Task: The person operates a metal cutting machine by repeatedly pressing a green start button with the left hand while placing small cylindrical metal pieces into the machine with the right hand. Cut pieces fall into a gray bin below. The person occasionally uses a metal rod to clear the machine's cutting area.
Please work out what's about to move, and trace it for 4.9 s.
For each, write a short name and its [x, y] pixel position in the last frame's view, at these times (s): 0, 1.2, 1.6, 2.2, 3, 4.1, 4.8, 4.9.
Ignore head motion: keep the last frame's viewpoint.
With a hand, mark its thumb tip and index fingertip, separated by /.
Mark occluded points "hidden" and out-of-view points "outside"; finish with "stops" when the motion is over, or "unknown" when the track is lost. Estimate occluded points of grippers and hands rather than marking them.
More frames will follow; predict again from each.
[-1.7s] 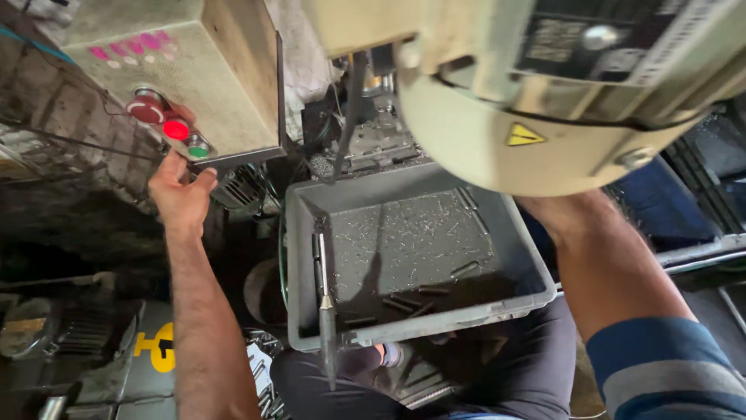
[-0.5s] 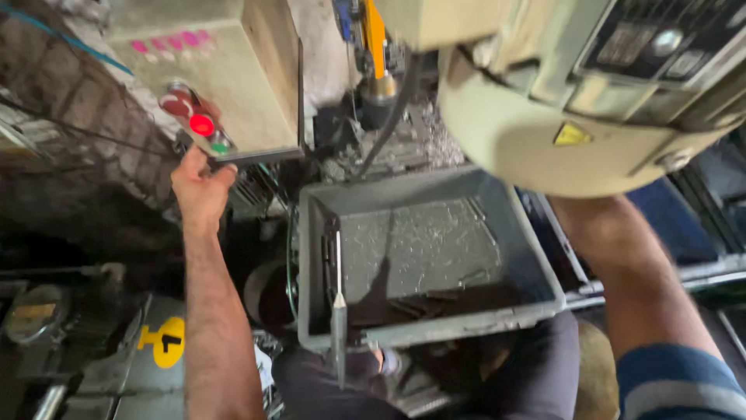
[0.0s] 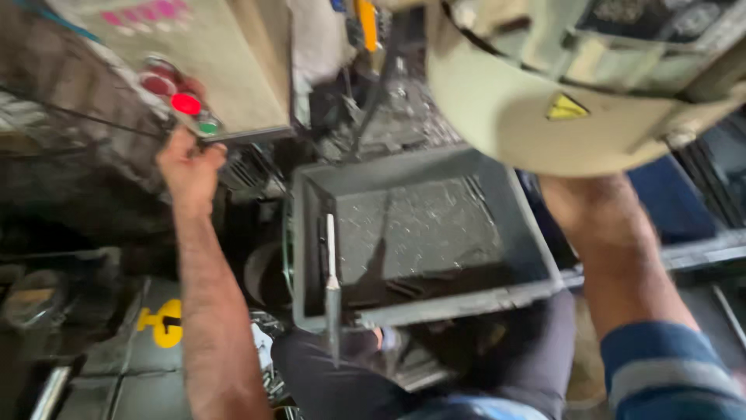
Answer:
small cylindrical metal pin: hidden hidden hidden [367, 216] [414, 83] hidden hidden hidden
right hand: [459, 79]/[457, 63] [621, 119]/[619, 92] [366, 238]/[340, 237] [375, 224]/[380, 217] [398, 85]/[399, 76] [475, 69]/[472, 61] [459, 65]/[456, 60] [459, 65]/[456, 60]

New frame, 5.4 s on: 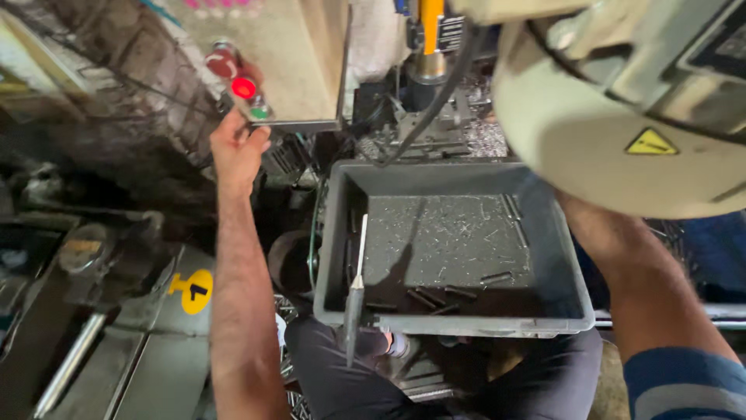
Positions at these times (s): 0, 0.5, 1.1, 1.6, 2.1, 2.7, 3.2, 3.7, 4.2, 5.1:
left hand: [266, 126]/[255, 98] [259, 109]/[252, 94] [261, 126]/[249, 100] [260, 129]/[247, 99] [261, 130]/[247, 99] [261, 130]/[251, 100] [262, 131]/[251, 98] [264, 131]/[252, 97] [264, 132]/[253, 99] [262, 140]/[253, 112]
right hand: [512, 74]/[508, 72] [577, 135]/[556, 133] [631, 277]/[614, 272] [565, 282]/[565, 274] [550, 296]/[560, 279] [572, 292]/[575, 282] [644, 280]/[649, 268] [559, 162]/[561, 146] [515, 95]/[521, 81] [519, 84]/[526, 71]

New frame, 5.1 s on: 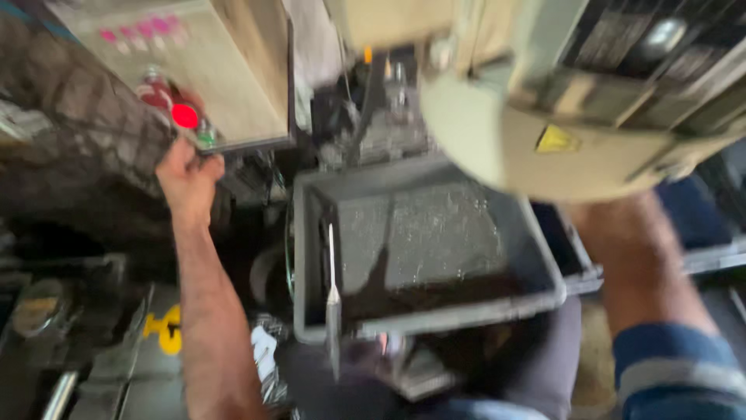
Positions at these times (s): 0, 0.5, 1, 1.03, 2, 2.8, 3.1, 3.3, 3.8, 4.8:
small cylindrical metal pin: hidden hidden hidden hidden hidden [404, 158] [411, 109] [415, 81] [416, 94] hidden
left hand: [219, 163]/[205, 136] [220, 155]/[203, 124] [220, 157]/[201, 124] [220, 158]/[201, 124] [223, 153]/[203, 114] [224, 162]/[200, 119] stops
right hand: [466, 74]/[471, 60] [461, 78]/[464, 65] [428, 90]/[429, 78] [428, 89]/[429, 76] [411, 228]/[399, 225] [399, 173]/[399, 174] [423, 89]/[431, 75] [418, 83]/[425, 69] [417, 95]/[423, 84] [486, 70]/[496, 63]

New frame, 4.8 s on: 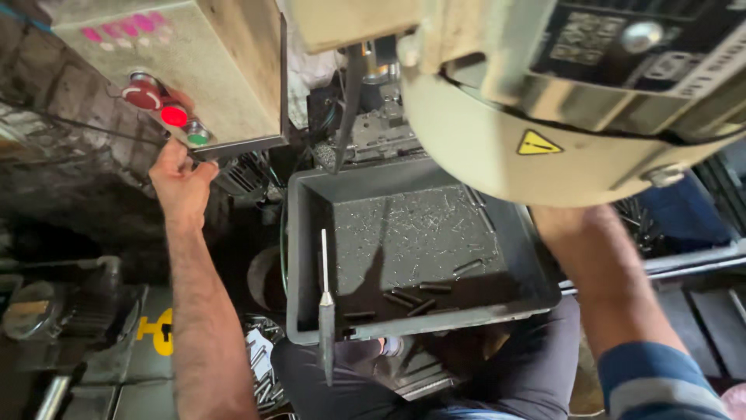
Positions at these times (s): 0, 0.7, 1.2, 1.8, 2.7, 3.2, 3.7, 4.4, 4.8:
left hand: [216, 162]/[196, 123] [216, 163]/[194, 124] [209, 137]/[196, 118] [207, 143]/[195, 124] [213, 154]/[192, 123] [212, 156]/[191, 125] [211, 155]/[193, 124] [211, 151]/[195, 125] [212, 146]/[196, 123]
right hand: [482, 69]/[492, 61] [464, 70]/[471, 64] [459, 70]/[461, 68] [572, 182]/[549, 176] [527, 260]/[531, 243] [525, 267]/[527, 253] [526, 273]/[528, 257] [604, 240]/[603, 232] [501, 110]/[496, 101]

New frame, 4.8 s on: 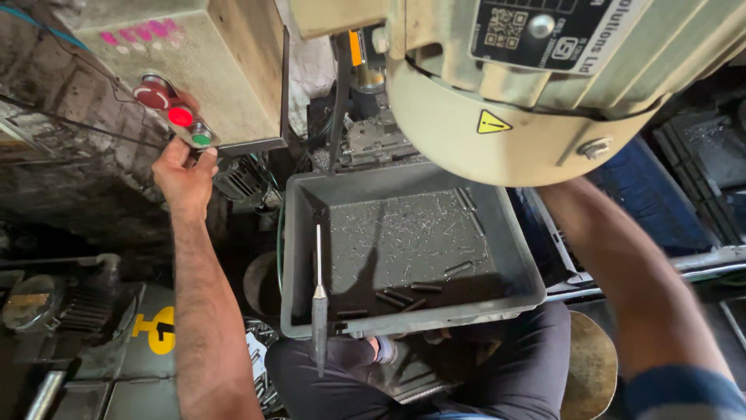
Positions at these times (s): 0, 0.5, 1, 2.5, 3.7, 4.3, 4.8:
small cylindrical metal pin: hidden hidden hidden hidden [373, 250] [393, 160] [406, 98]
left hand: [214, 149]/[200, 127] [219, 156]/[198, 124] [220, 157]/[199, 125] [220, 158]/[203, 124] [220, 158]/[202, 121] [216, 162]/[202, 126] [217, 164]/[197, 126]
right hand: [492, 120]/[487, 111] [459, 103]/[457, 94] [461, 91]/[461, 80] [562, 136]/[559, 119] [377, 262]/[368, 252] [443, 105]/[442, 96] [407, 93]/[407, 84]

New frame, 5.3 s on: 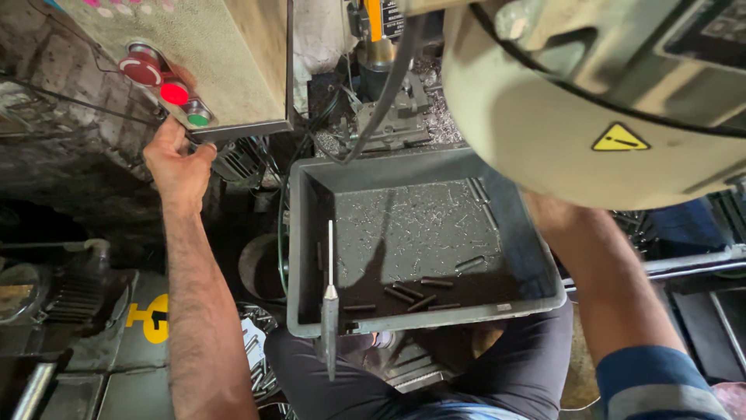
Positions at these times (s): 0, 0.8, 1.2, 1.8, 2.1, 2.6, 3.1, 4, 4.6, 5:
left hand: [213, 144]/[194, 103] [214, 143]/[197, 105] [215, 139]/[194, 99] [215, 141]/[198, 106] [219, 137]/[195, 99] [217, 142]/[198, 103] [215, 138]/[201, 102] [200, 123]/[193, 106] [207, 129]/[193, 105] [208, 131]/[194, 106]
right hand: [475, 63]/[480, 51] [462, 88]/[464, 73] [480, 64]/[486, 51] [478, 63]/[484, 50] [460, 61]/[467, 49] [435, 75]/[439, 57] [443, 71]/[446, 61] [578, 180]/[561, 180] [560, 233]/[548, 230] [546, 237]/[526, 238]

